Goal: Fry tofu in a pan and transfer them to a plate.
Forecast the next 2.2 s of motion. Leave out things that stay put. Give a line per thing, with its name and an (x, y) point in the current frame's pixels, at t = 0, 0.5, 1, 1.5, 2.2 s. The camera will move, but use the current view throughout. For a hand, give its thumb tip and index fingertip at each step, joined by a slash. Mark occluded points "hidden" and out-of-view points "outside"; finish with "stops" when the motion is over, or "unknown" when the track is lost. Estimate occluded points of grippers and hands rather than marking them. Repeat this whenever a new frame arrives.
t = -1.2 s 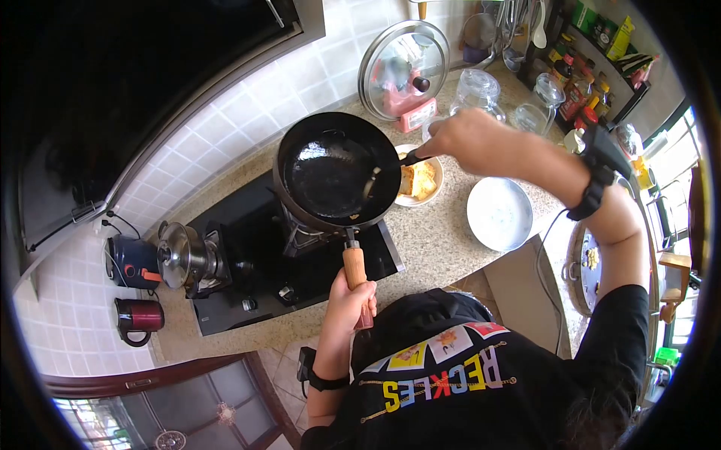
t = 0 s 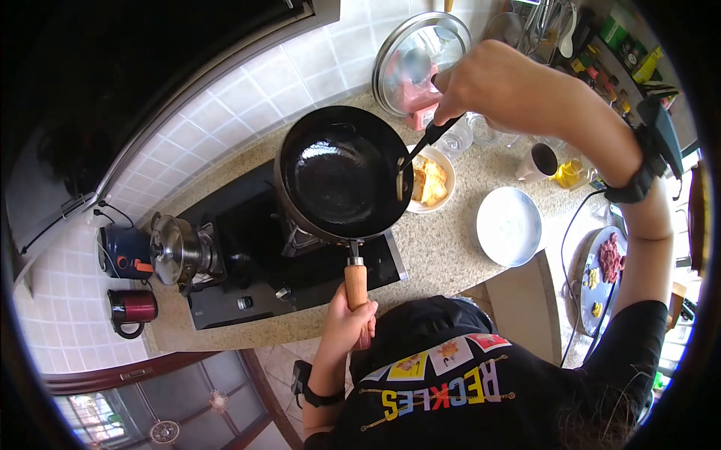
black wok with wooden handle: (344, 174) (345, 174) (324, 183) (284, 197) (273, 198)
metal spatula with black handle: (421, 144) (453, 118) (457, 91) (337, 178) (324, 226)
left hand: (374, 301)/(365, 288) (374, 301)/(364, 288) (346, 308)/(341, 295) (302, 311)/(300, 300) (262, 304)/(265, 294)
right hand: (479, 100)/(448, 112) (523, 85)/(491, 85) (561, 95)/(527, 80) (436, 195)/(398, 175) (401, 287)/(375, 265)

